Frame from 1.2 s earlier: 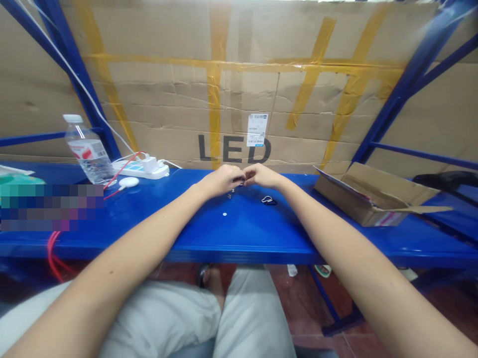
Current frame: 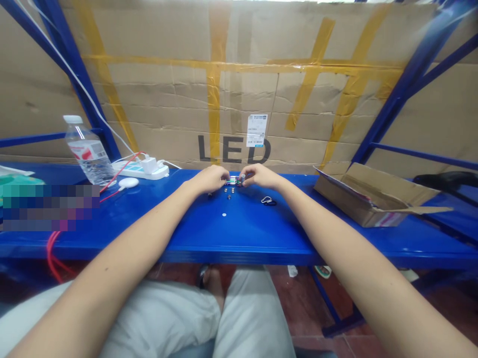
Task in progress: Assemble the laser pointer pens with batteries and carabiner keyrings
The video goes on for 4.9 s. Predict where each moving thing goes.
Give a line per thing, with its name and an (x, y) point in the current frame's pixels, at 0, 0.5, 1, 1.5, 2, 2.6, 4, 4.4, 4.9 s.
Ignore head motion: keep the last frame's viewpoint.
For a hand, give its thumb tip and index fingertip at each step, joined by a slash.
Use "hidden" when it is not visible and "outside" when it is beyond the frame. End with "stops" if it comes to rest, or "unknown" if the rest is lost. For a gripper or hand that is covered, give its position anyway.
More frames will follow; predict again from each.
silver laser pointer pen: (242, 179) (242, 183) (242, 183) (243, 184) (243, 184) (242, 184) (242, 181) (240, 176) (227, 165)
left hand: (225, 181)/(229, 182) (221, 188)/(228, 192) (224, 185)/(226, 186) (238, 181)/(240, 183) (239, 182)/(243, 184) (234, 179)/(241, 181) (241, 182)/(242, 182) (240, 179)/(240, 175) (230, 164)/(228, 162)
right hand: (244, 185)/(241, 181) (246, 190)/(243, 188) (246, 191)/(243, 189) (245, 190)/(244, 188) (246, 190)/(243, 188) (246, 191)/(243, 188) (244, 191)/(240, 187) (242, 187)/(240, 182) (231, 187)/(237, 187)

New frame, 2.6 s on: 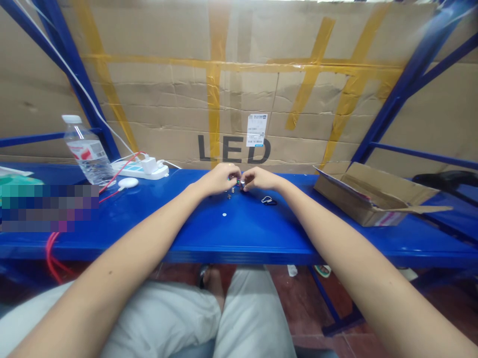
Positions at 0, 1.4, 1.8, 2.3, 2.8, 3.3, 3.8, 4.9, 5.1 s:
silver laser pointer pen: (242, 184) (242, 181) (240, 175) (227, 164) (231, 164) (236, 169) (236, 174) (242, 175) (242, 175)
small metal end cap: (229, 197) (229, 197) (229, 197) (229, 196) (237, 165) (239, 169) hidden hidden hidden
left hand: (234, 179)/(241, 181) (241, 182)/(242, 182) (240, 178)/(240, 175) (230, 163)/(227, 162) (232, 168)/(232, 165) (237, 173)/(237, 170) (234, 169)/(233, 179) (241, 174)/(240, 180) (243, 174)/(243, 179)
right hand: (245, 191)/(243, 187) (244, 191)/(240, 187) (242, 187)/(239, 181) (231, 187)/(237, 187) (239, 170)/(238, 171) (238, 169)/(240, 168) (243, 174)/(246, 180) (242, 177)/(250, 180) (245, 177)/(251, 179)

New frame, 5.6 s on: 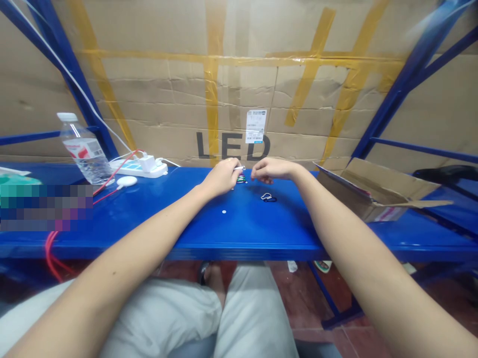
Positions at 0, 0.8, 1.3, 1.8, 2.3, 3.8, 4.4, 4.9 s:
silver laser pointer pen: (239, 169) (230, 167) (233, 172) (233, 173) (242, 180) stops
left hand: (240, 169)/(240, 173) (232, 167)/(231, 170) (234, 172)/(235, 173) (232, 174)/(234, 173) (239, 180)/(243, 180) (240, 173)/(242, 172) (222, 145)/(238, 156) (211, 144)/(234, 152)
right hand: (252, 181)/(256, 181) (251, 191)/(251, 189) (245, 182)/(245, 183) (243, 176)/(240, 176) (252, 186)/(249, 188) (255, 178)/(249, 177) (247, 176)/(248, 182) (246, 178)/(245, 182)

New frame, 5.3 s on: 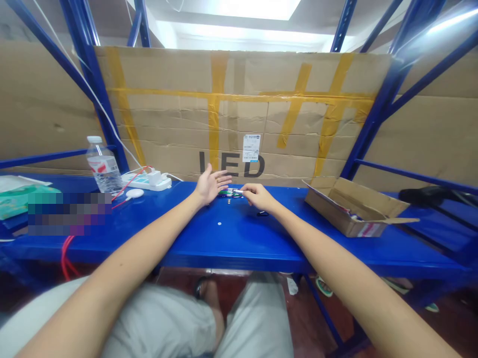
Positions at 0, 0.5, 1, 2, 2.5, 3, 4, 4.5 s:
silver laser pointer pen: (239, 191) (240, 191) (240, 191) (243, 189) (243, 190) (232, 185) stops
left hand: (209, 162)/(229, 171) (209, 162)/(229, 170) (210, 163)/(231, 172) (209, 162)/(232, 171) (211, 162)/(232, 172) (230, 187)/(231, 185) (222, 187)/(223, 188) (220, 188)/(226, 188)
right hand: (243, 193)/(242, 196) (244, 192)/(242, 196) (245, 193)/(243, 196) (247, 190)/(247, 194) (246, 190)/(247, 194) (237, 189)/(232, 189) stops

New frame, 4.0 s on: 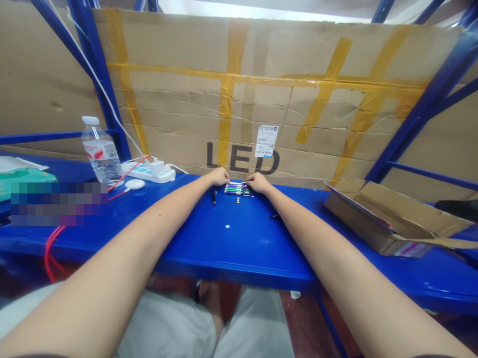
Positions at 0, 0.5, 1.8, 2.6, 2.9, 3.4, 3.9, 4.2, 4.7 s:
black laser pointer pen: (214, 198) (214, 198) (214, 198) (218, 192) (243, 177) (262, 184) (257, 185) (255, 188) (254, 189)
left hand: (229, 183)/(230, 184) (226, 183)/(233, 183) (225, 180)/(233, 180) (225, 190)/(224, 187) (243, 178)/(240, 175) (230, 196)/(240, 201) (214, 189)/(219, 190) (215, 195)/(218, 197) (233, 198)/(234, 200)
right hand: (247, 183)/(243, 183) (252, 184)/(242, 183) (250, 185)/(239, 182) (243, 188)/(239, 191) (236, 186)/(237, 188) (257, 193)/(257, 188) (254, 194)/(253, 190) stops

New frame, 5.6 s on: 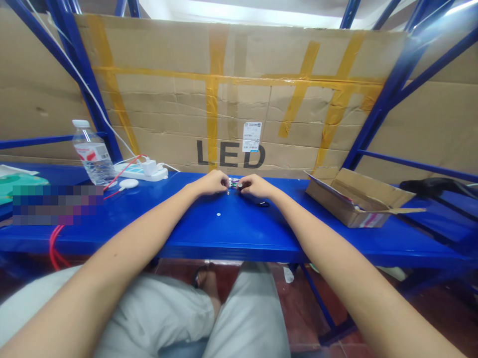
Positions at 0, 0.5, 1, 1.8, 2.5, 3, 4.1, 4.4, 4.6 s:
left hand: (225, 188)/(228, 189) (242, 182)/(245, 184) (241, 182)/(243, 183) (223, 188)/(231, 192) (222, 193)/(224, 194) (237, 182)/(239, 182) (225, 194)/(228, 195) (226, 195)/(228, 197) (233, 186)/(235, 187)

